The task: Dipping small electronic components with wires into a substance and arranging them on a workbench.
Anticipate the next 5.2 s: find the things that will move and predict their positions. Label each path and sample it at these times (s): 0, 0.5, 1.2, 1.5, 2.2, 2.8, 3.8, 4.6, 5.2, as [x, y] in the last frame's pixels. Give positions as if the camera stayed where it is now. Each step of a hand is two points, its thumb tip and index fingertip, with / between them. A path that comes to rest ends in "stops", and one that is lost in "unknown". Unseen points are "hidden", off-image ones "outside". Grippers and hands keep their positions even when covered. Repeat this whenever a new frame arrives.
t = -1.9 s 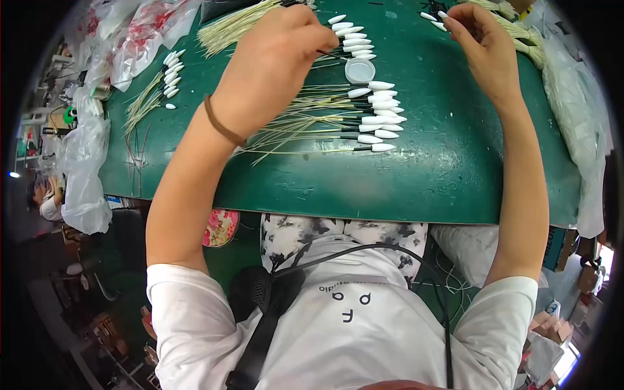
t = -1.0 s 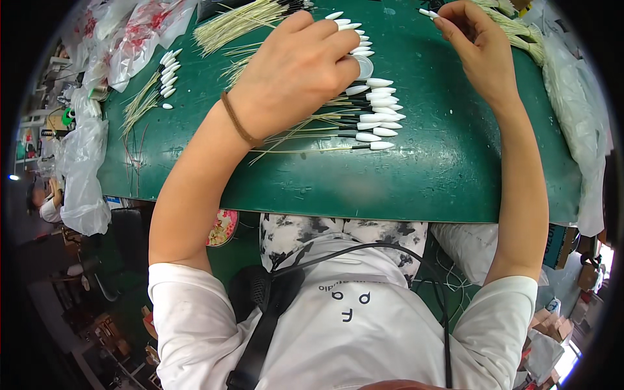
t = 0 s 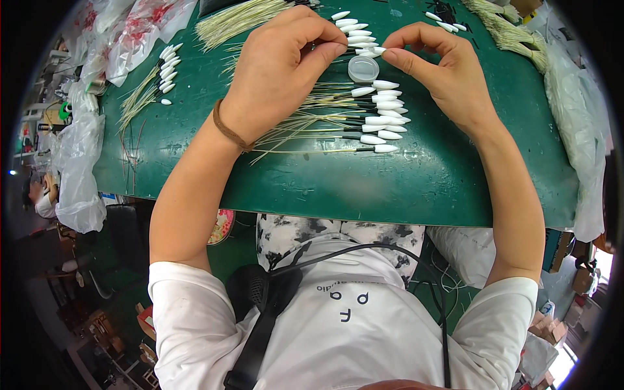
white pointed cap: [380, 51] [376, 54] [364, 90] [363, 92] [363, 92] [363, 92] [363, 92] [363, 92] hidden
white pointed cap: hidden hidden [458, 27] [445, 30] [445, 27] [461, 17] [402, 42] [378, 55] [377, 91]
black-tipped wired component: [351, 49] [359, 53] [341, 93] [341, 95] [341, 95] [341, 95] hidden hidden hidden
black-tipped wired component: hidden hidden hidden hidden [280, 2] hidden [341, 53] [356, 54] [353, 93]
left hand: [335, 51]/[335, 44] [341, 54]/[343, 47] [340, 100]/[336, 95] [329, 75]/[325, 65] [275, 4]/outside outside [325, 51]/[329, 45] [340, 56]/[341, 49] [303, 26]/[299, 17]
right hand: [384, 58]/[387, 52] [382, 60]/[382, 55] [473, 29]/[470, 20] [455, 33]/[451, 23] [449, 33]/[453, 25] [457, 21]/[458, 10] [405, 50]/[401, 37] [382, 60]/[379, 52] [457, 19]/[452, 13]

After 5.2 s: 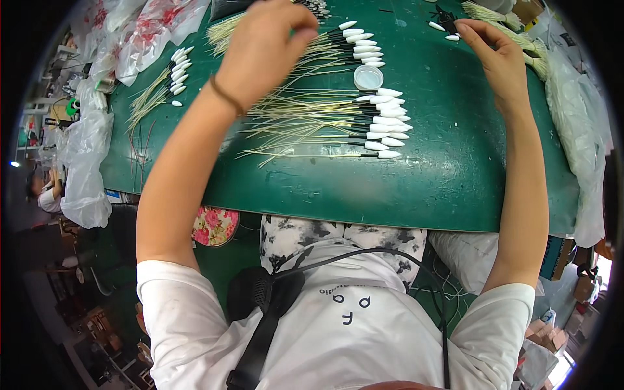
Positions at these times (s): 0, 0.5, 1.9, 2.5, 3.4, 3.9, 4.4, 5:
white pointed cap: [452, 38] [461, 38] [385, 57] [380, 66] [381, 99] stops
white pointed cap: [436, 25] [436, 25] [436, 25] [436, 25] [434, 33] [444, 24] [450, 19] [392, 55]
black-tipped wired component: hidden outside [355, 56] [363, 66] [359, 100] hidden hidden hidden
black-tipped wired component: hidden hidden hidden hidden [294, 9] [320, 28] [359, 62] [348, 55]
left hand: [313, 35]/[309, 25] outside [336, 56]/[335, 51] [346, 70]/[345, 65] [289, 13]/[285, 6] outside [333, 61]/[351, 58] [331, 57]/[333, 52]
right hand: [459, 29]/[455, 23] [459, 36]/[454, 23] [390, 62]/[389, 56] [387, 71]/[387, 60] [442, 37]/[437, 29] [447, 27]/[443, 15] [453, 25]/[456, 21] [399, 61]/[396, 52]

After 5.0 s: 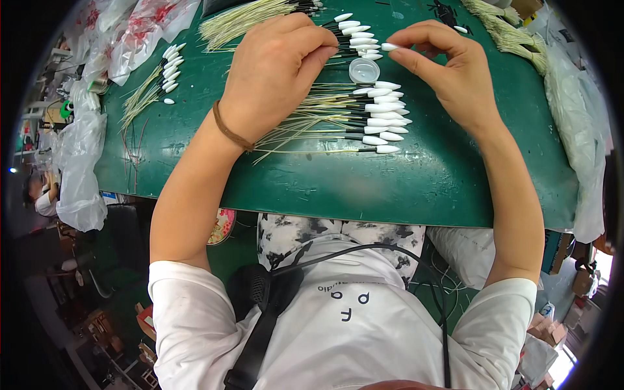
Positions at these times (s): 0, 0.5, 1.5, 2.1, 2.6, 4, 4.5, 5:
white pointed cap: [389, 47] [378, 50] [382, 74] hidden hidden hidden hidden hidden
white pointed cap: [460, 29] [460, 29] hidden [461, 33] [473, 13] [380, 50] [379, 55] [377, 143]
black-tipped wired component: [343, 47] [354, 49] [353, 73] hidden hidden hidden hidden hidden
black-tipped wired component: hidden hidden hidden [280, 8] outside [347, 49] [360, 55] [355, 141]
left hand: [326, 49]/[328, 44] [336, 50]/[340, 43] [338, 75]/[340, 66] [281, 14]/[277, 9] outside [331, 53]/[330, 46] [344, 61]/[343, 55] [336, 145]/[341, 135]
right hand: [397, 53]/[394, 43] [382, 60]/[379, 52] [452, 21]/[450, 15] [465, 33]/[464, 26] [473, 19]/[474, 8] [386, 54]/[383, 47] [385, 60]/[380, 55] [457, 29]/[450, 15]

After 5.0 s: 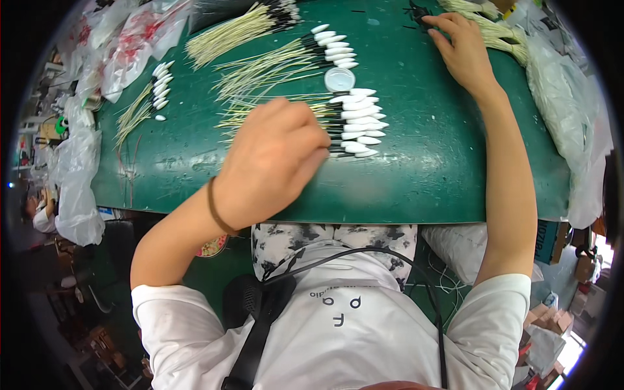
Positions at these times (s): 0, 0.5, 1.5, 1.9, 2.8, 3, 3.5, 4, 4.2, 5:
bunch of white-capped wires: [297, 57] [297, 57] [301, 53] [294, 37] [131, 103] [139, 98] [147, 101] [141, 103] stops
large bunch of white-capped wires: [333, 121] [333, 121] [333, 121] [333, 121] [333, 121] [333, 121] [333, 121] [315, 127] [320, 127] [317, 114]
left hand: [316, 153]/[320, 143] [278, 121]/[275, 88] [275, 61]/[270, 57] [272, 54]/[265, 50] [120, 114]/[117, 110] [130, 110]/[127, 106] [138, 111]/[137, 102] [274, 161]/[284, 93] [276, 154]/[293, 95] [284, 118]/[290, 107]
right hand: [433, 30]/[425, 16] [427, 29]/[424, 23] [422, 40]/[421, 34] [423, 39]/[422, 36] [439, 40]/[437, 37] [439, 38]/[438, 35] [440, 41]/[438, 37] [430, 36]/[430, 30] [429, 37]/[428, 31] [424, 38]/[423, 31]

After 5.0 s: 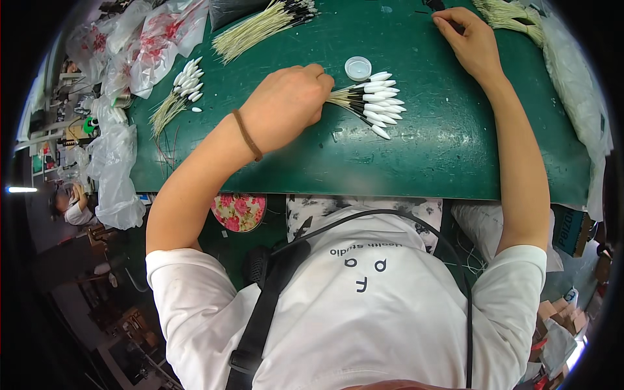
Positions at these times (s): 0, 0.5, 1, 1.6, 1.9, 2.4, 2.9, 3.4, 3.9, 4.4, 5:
large bunch of white-capped wires: [341, 98] [338, 94] [158, 60] [157, 79] [170, 76] [167, 86] stops
white plastic sack: [478, 228] [478, 228] [478, 228] [478, 228] [478, 228] [478, 228] [478, 228] [523, 245] [519, 237] [511, 230] [513, 235]
left hand: [312, 103]/[317, 93] [307, 99]/[313, 90] [157, 82]/[152, 77] [155, 94]/[151, 91] [164, 91]/[161, 88] [146, 87]/[143, 76] [374, 162]/[362, 165] [465, 198]/[504, 197] [458, 198]/[495, 191] [455, 206]/[485, 194] [472, 213]/[498, 200]
right hand: [439, 20]/[437, 13] [440, 20]/[440, 14] [443, 22]/[442, 18] [448, 22]/[448, 20] [449, 22]/[449, 20] [451, 19]/[451, 17] [511, 132]/[524, 144] [503, 239]/[506, 236] [535, 230]/[535, 224] [511, 215]/[511, 210] [501, 183]/[501, 176]

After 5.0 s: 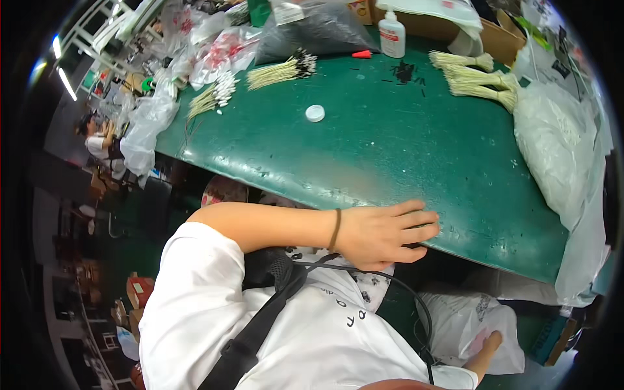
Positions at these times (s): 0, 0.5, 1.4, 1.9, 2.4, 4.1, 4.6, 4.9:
white plastic sack: [468, 330] [463, 329] [450, 298] stops
white pointed cap: hidden hidden hidden [243, 162] [153, 131] [233, 99] stops
black-tipped wired component: hidden hidden hidden hidden hidden [301, 79] [302, 75] [287, 94]
left hand: [390, 260]/[419, 252] [389, 265]/[411, 254] [407, 261]/[421, 252] [296, 178]/[324, 165] [188, 132]/[205, 139] [299, 83]/[299, 81] [289, 78]/[293, 72] [277, 96]/[280, 90]
right hand: [471, 278]/[473, 271] [475, 338]/[478, 335] outside [321, 197]/[323, 190] [230, 190]/[240, 178] [397, 86]/[402, 90] [421, 95]/[425, 92] [565, 113]/[567, 113]

